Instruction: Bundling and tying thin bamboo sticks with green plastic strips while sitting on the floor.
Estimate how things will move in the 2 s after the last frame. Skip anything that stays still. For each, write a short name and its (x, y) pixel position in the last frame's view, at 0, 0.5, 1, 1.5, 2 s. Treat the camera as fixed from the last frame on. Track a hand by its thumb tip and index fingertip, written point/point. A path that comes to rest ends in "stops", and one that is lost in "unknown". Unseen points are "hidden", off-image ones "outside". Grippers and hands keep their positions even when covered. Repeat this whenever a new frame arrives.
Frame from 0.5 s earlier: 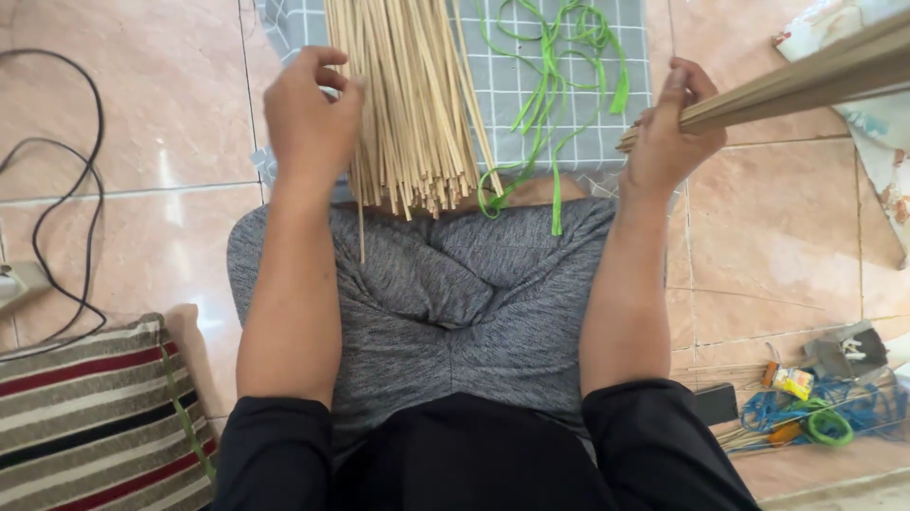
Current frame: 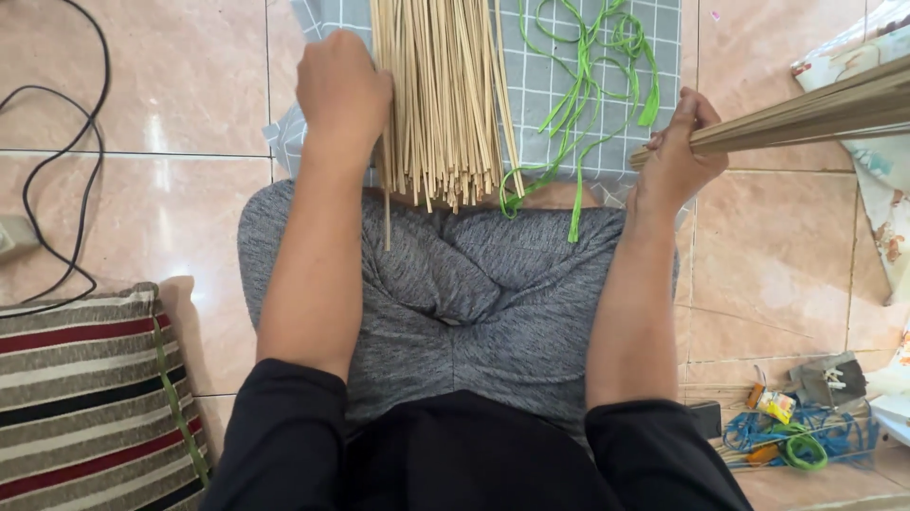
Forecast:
small bunch of thin bamboo sticks: (382, 99) (371, 75) (341, 54) (330, 12) (345, 2)
left hand: (370, 73)/(362, 83) (365, 69)/(368, 68) (338, 37)/(352, 27) (332, 2)/outside (364, 45)/(364, 34)

